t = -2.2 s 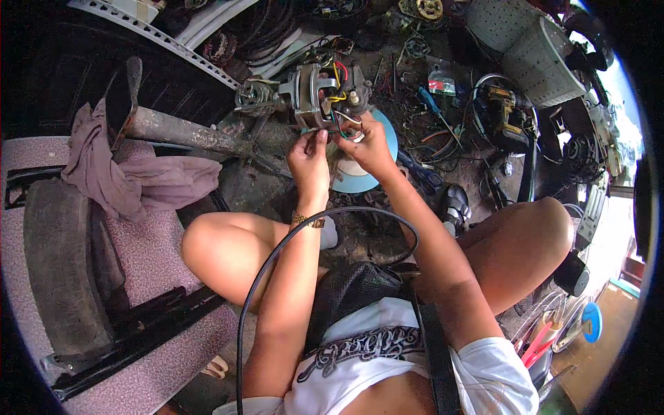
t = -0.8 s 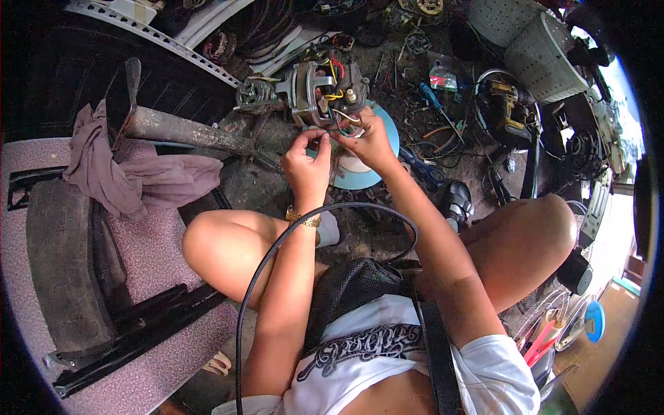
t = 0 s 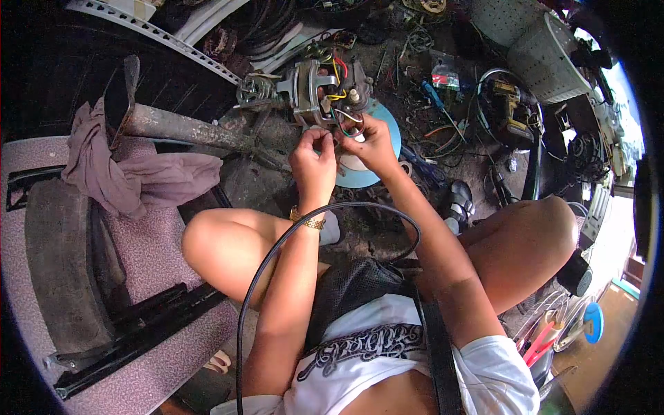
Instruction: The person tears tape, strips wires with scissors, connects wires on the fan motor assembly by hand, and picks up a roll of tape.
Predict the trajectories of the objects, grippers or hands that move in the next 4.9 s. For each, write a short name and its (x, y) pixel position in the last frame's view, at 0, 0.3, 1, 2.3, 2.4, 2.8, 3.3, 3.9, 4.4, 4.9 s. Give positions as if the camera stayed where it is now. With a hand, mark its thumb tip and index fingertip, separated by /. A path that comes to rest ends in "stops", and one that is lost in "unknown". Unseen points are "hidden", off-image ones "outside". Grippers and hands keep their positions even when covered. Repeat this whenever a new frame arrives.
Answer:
left hand: (328, 135)/(326, 134) (320, 136)/(317, 134) (328, 135)/(324, 133) (325, 130)/(320, 129) (326, 130)/(320, 127) (325, 133)/(326, 138) (324, 134)/(324, 131) (334, 131)/(336, 122) (335, 130)/(334, 127) (327, 127)/(328, 124)
right hand: (336, 137)/(341, 130) (340, 145)/(337, 131) (341, 141)/(349, 136) (341, 139)/(339, 121) (341, 140)/(340, 122) (341, 138)/(339, 118) (343, 137)/(335, 117) (344, 138)/(345, 133) (370, 147)/(362, 139) (346, 164)/(347, 164)

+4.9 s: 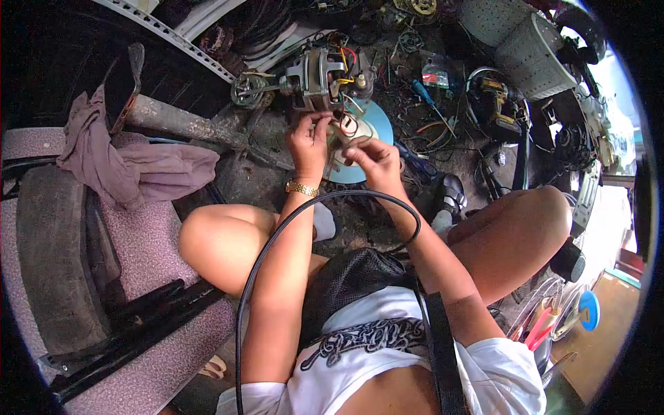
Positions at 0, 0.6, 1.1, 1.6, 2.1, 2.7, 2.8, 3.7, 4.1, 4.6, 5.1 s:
bundle of coloured fan motor wires: (345, 121) (360, 107) (363, 111) (370, 112) (367, 113) (365, 112) (364, 111) (352, 103) stops
left hand: (328, 118)/(329, 115) (324, 119)/(330, 110) (337, 117)/(338, 110) (345, 114)/(346, 107) (344, 114)/(344, 107) (344, 114)/(343, 107) (349, 118)/(344, 108) (328, 114)/(336, 107) (329, 117)/(330, 114) (340, 114)/(343, 116) (334, 115)/(340, 114)
right hand: (347, 152)/(348, 153) (342, 118)/(343, 114) (353, 121)/(357, 114) (356, 122)/(359, 110) (355, 119)/(358, 110) (351, 118)/(357, 111) (352, 119)/(358, 111) (346, 118)/(353, 107) (349, 119)/(353, 110) (350, 117)/(346, 102) (347, 115)/(349, 103)

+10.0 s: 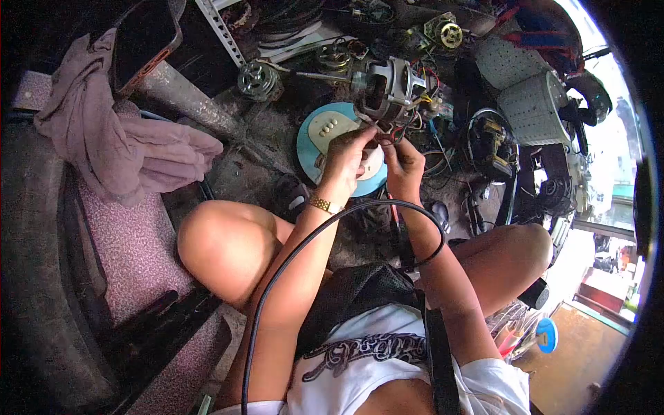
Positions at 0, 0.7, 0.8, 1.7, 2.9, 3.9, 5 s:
left hand: (373, 126)/(376, 137) (374, 132)/(374, 134) (372, 133)/(373, 132) (373, 131)/(373, 132) (374, 131)/(375, 133) (376, 131)/(375, 130) (363, 130)/(357, 120)
right hand: (381, 144)/(383, 137) (379, 140)/(387, 128) (379, 137)/(388, 124) (383, 139)/(390, 119) (391, 130)/(397, 125) (383, 128)/(388, 123) (375, 134)/(379, 125)

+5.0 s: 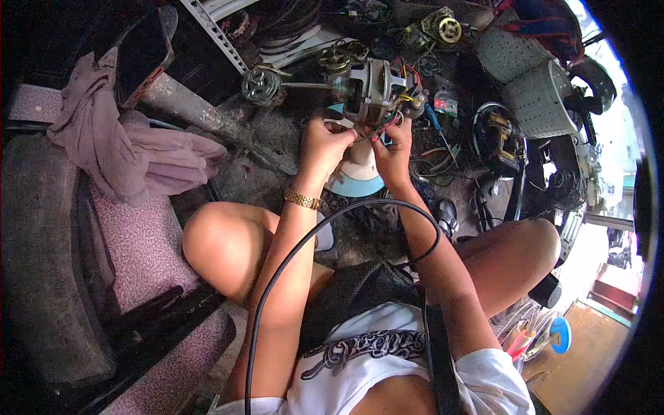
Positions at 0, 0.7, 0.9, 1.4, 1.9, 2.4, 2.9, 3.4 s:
roll of white tape: (396, 185) (396, 185) (396, 185) (396, 185) (396, 185) (396, 185) (400, 172) (411, 187)
left hand: (356, 128)/(349, 119) (360, 132)/(354, 123) (359, 130)/(352, 122) (358, 131)/(352, 118) (361, 132)/(355, 121) (354, 136)/(345, 131) (386, 189)/(384, 171) (418, 199)/(419, 183)
right hand: (370, 132)/(372, 123) (366, 132)/(367, 124) (368, 134)/(365, 124) (368, 129)/(368, 121) (380, 143)/(382, 129) (415, 193)/(417, 189) (409, 183)/(411, 179) (440, 192)/(426, 176)

